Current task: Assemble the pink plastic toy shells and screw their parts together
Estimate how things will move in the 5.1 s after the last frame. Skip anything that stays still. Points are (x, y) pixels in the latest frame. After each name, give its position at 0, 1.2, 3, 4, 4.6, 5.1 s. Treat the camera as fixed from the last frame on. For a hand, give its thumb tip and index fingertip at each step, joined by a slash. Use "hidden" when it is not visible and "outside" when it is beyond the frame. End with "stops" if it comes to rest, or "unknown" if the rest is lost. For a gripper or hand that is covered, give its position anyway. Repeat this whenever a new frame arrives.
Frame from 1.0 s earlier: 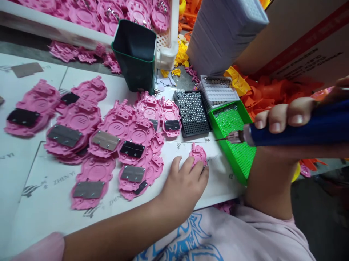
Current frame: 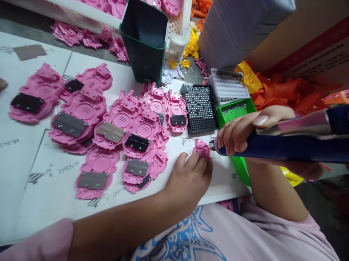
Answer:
blue electric screwdriver: (284, 144) (334, 101) hidden (293, 134) (273, 153) (294, 128)
left hand: (207, 173)/(211, 163) (202, 175)/(210, 165) outside/(200, 253) (212, 186)/(210, 185) (206, 172)/(207, 169) (205, 171)/(208, 168)
right hand: (308, 172)/(260, 129) (340, 97)/(313, 81) unknown

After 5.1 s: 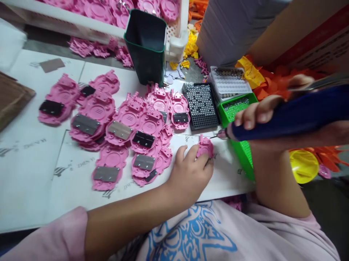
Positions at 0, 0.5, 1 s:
blue electric screwdriver: (289, 116) (338, 93) outside
pink toy shell with dark plate: (204, 152) (226, 192) (226, 192)
left hand: (209, 166)/(212, 163) (214, 179)/(216, 166) (163, 126)/(147, 100)

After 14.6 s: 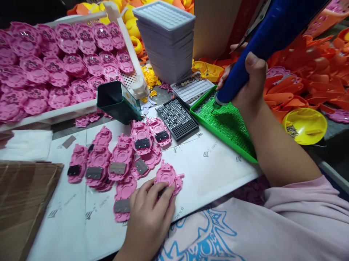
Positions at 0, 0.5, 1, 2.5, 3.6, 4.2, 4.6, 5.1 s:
blue electric screwdriver: (262, 42) (260, 46) (258, 75) (210, 114) hidden (252, 60) (250, 62) (245, 56)
pink toy shell with dark plate: (164, 181) (198, 172) (186, 148) (189, 150) (187, 149) stops
pink toy shell with dark plate: (172, 187) (203, 184) (197, 184) (197, 184) (197, 184) (197, 184) (199, 190) (200, 192)
left hand: (168, 197)/(174, 187) (199, 191)/(208, 184) (187, 162)/(193, 152) (187, 165)/(195, 156) (184, 165)/(192, 155) (189, 168)/(191, 158) (191, 174)/(191, 159) (185, 167)/(191, 158)
right hand: (251, 52)/(236, 50) (254, 48)/(241, 49) (309, 25)/(251, 33) (225, 100)/(201, 90) unknown

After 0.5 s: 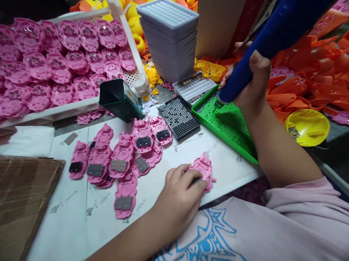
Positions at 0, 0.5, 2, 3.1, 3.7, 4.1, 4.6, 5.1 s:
blue electric screwdriver: (264, 45) (263, 74) (212, 113) hidden (256, 60) (254, 61) (249, 55) (259, 70)
pink toy shell with dark plate: (198, 171) (187, 147) stops
pink toy shell with dark plate: (203, 183) (197, 183) (197, 183) (197, 183) (197, 183) (199, 189) stops
left hand: (199, 190)/(208, 183) (187, 161)/(194, 151) (187, 163)/(196, 155) (185, 164)/(193, 154) (189, 167)/(192, 157) (192, 173)/(192, 158) (186, 166)/(192, 157) (183, 167)/(192, 157)
right hand: (259, 47)/(245, 47) (318, 24)/(257, 31) (228, 99)/(204, 89) unknown

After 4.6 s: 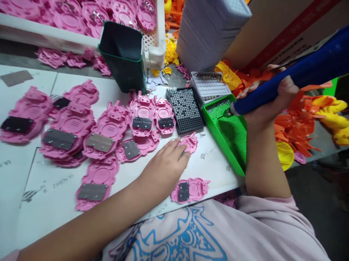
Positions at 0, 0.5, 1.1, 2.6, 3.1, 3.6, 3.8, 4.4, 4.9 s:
blue electric screwdriver: (289, 81) (295, 98) (254, 115) (269, 114) (291, 98) (308, 84) (315, 79) (305, 79) (304, 99)
pink toy shell with dark plate: (185, 144) (186, 146) (187, 146) (186, 146) (221, 193) hidden hidden hidden hidden
pink toy shell with dark plate: (190, 191) (190, 191) (190, 191) (190, 191) (193, 190) (196, 190) (195, 182) (195, 168) (190, 157)
left hand: (181, 162)/(190, 155) (178, 162)/(189, 154) (181, 163)/(190, 154) (180, 162)/(190, 155) (209, 212)/(218, 207) (190, 198)/(199, 180) (190, 190)/(194, 179) (190, 178)/(192, 167) (186, 169)/(186, 161)
right hand: (288, 81)/(274, 75) outside/(312, 62) (286, 111)/(250, 93) (299, 125)/(260, 95) unknown

